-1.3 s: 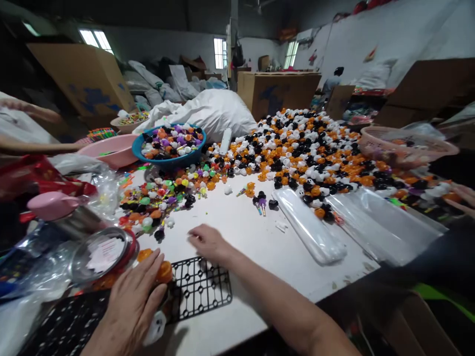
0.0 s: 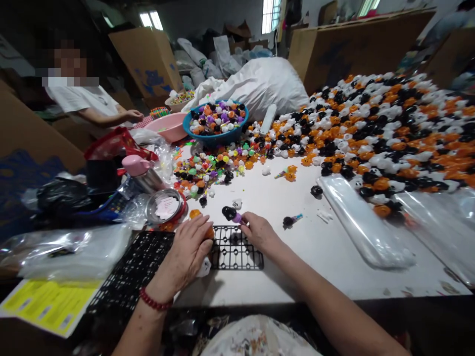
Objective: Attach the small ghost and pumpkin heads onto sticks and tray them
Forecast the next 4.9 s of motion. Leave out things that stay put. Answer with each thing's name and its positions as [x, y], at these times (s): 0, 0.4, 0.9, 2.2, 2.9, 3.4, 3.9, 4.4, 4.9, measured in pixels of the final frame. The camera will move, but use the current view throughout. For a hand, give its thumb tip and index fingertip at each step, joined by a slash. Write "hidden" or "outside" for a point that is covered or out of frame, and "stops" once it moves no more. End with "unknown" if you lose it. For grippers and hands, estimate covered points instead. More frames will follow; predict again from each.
black plastic grid tray: [230, 247] [230, 247] [230, 247] [230, 247] [230, 247] [220, 236] stops
black-headed toy with purple collar: [232, 215] [228, 225] [236, 224] [213, 226] [195, 243] stops
blue stick with black collar: [290, 222] [290, 222] [290, 222] [290, 222] [290, 222] [290, 222] [290, 222] [290, 222] [281, 204]
left hand: [208, 242]/[214, 225] [209, 243]/[214, 226] [209, 243]/[215, 226] [209, 230]/[216, 217] [153, 251]/[177, 234] [161, 237]/[181, 224] [143, 262]/[158, 239] [204, 261]/[207, 233] [284, 221]/[276, 215]
right hand: [243, 226]/[240, 224] [239, 233]/[238, 230] [232, 235]/[232, 234] [218, 229]/[213, 229] [220, 244]/[222, 232] [198, 226]/[203, 222] [232, 237]/[225, 226] [226, 252]/[224, 230] [288, 211]/[280, 200]

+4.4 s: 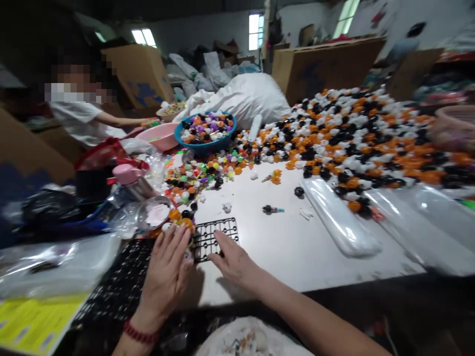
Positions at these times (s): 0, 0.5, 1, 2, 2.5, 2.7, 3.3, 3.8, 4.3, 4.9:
blue stick with black collar: [269, 210] [269, 205] [259, 204] [259, 207] [276, 213] [284, 215] stops
orange pumpkin toy with green collar: [273, 179] [273, 179] [273, 179] [247, 184] [255, 195] [261, 211] [226, 255] [203, 251] [203, 255] [199, 256]
white ghost head: [226, 208] [226, 208] [226, 208] [226, 208] [226, 208] [226, 208] [226, 208] [226, 208] [226, 208] [232, 215]
left hand: [195, 260]/[197, 233] [271, 221]/[264, 217] [262, 205]/[258, 206] [264, 207]/[258, 205] unknown
right hand: [217, 253]/[216, 233] [276, 213]/[268, 203] [268, 211]/[263, 212] [251, 190]/[250, 179] [262, 207]/[257, 201] [268, 220]/[263, 213] [227, 264]/[227, 264] [211, 258]/[206, 258] [211, 262]/[202, 260] [232, 222]/[228, 211]

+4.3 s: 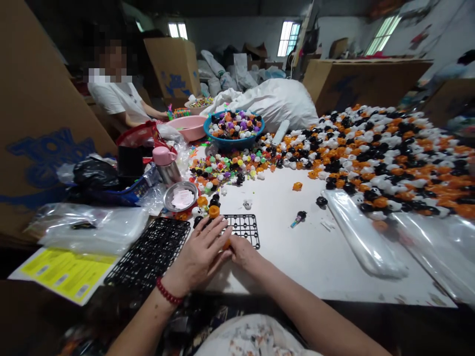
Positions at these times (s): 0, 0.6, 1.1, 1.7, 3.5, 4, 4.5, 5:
blue stick with black collar: [300, 218] [300, 218] [299, 216] [281, 252] hidden hidden [272, 243] [273, 246]
white ghost head: [247, 204] [252, 211] [264, 244] [267, 250] hidden hidden [263, 239] [262, 240]
left hand: [226, 253]/[236, 235] [260, 262]/[258, 246] [266, 241]/[263, 241] [266, 242]/[269, 245] unknown
right hand: [229, 251]/[221, 247] [252, 216]/[249, 206] [293, 216]/[296, 208] [287, 258]/[279, 246] unknown

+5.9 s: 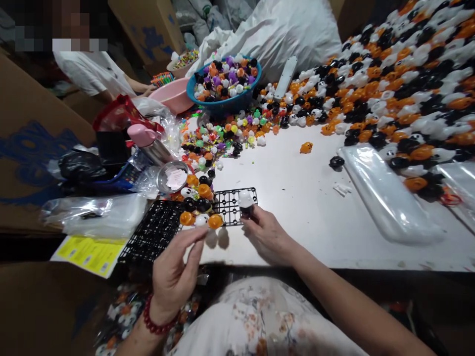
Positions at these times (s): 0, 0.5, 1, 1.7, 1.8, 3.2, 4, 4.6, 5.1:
blue stick with black collar: [248, 211] [237, 206] [214, 210] hidden hidden hidden hidden hidden hidden
white ghost head: [246, 200] [233, 208] hidden hidden hidden [218, 212] stops
orange pumpkin head: [306, 148] [306, 148] [306, 148] [306, 148] [306, 148] [306, 148] [306, 148] [310, 173] [312, 207]
green stick with black collar: hidden hidden hidden hidden hidden [291, 179] [309, 194] [361, 200] [337, 208]
black toy head: hidden hidden hidden hidden hidden [305, 168] [332, 173] stops
left hand: [200, 247]/[207, 233] [191, 228]/[194, 211] [208, 231]/[207, 203] [203, 226]/[211, 209] [204, 226]/[211, 210] [279, 247]/[283, 247] [310, 144]/[305, 138] [322, 162]/[318, 169] [329, 192]/[324, 204]
right hand: [243, 218]/[246, 222] [244, 208]/[239, 206] [213, 205]/[218, 207] [220, 175]/[217, 174] [223, 161]/[222, 155] [304, 167]/[300, 162] [318, 201]/[311, 200] [382, 196]/[372, 199] [351, 207]/[345, 206]

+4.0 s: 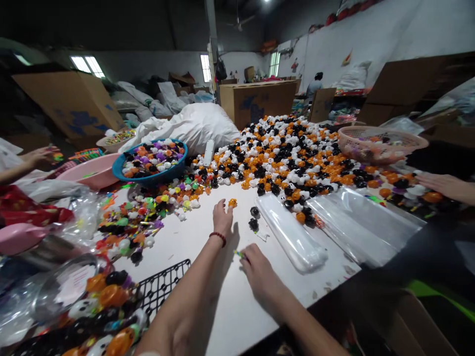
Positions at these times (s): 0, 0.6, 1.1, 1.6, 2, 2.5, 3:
orange pumpkin head: [232, 204] [236, 232] [239, 271] [238, 279] [244, 260] [245, 259] [252, 242]
green stick with black collar: [239, 254] [270, 251] [255, 267] [248, 277] [255, 261] [255, 264] [260, 249]
left hand: [232, 207]/[228, 201] [237, 225]/[238, 230] [238, 258]/[242, 268] [241, 263]/[235, 278] [245, 245]/[246, 257] [245, 241]/[244, 251] [258, 222]/[259, 220]
right hand: [246, 260]/[240, 261] [274, 247]/[275, 249] [254, 268]/[256, 265] [244, 280]/[249, 279] [260, 263]/[259, 259] [260, 265]/[257, 262] [294, 210]/[299, 201]

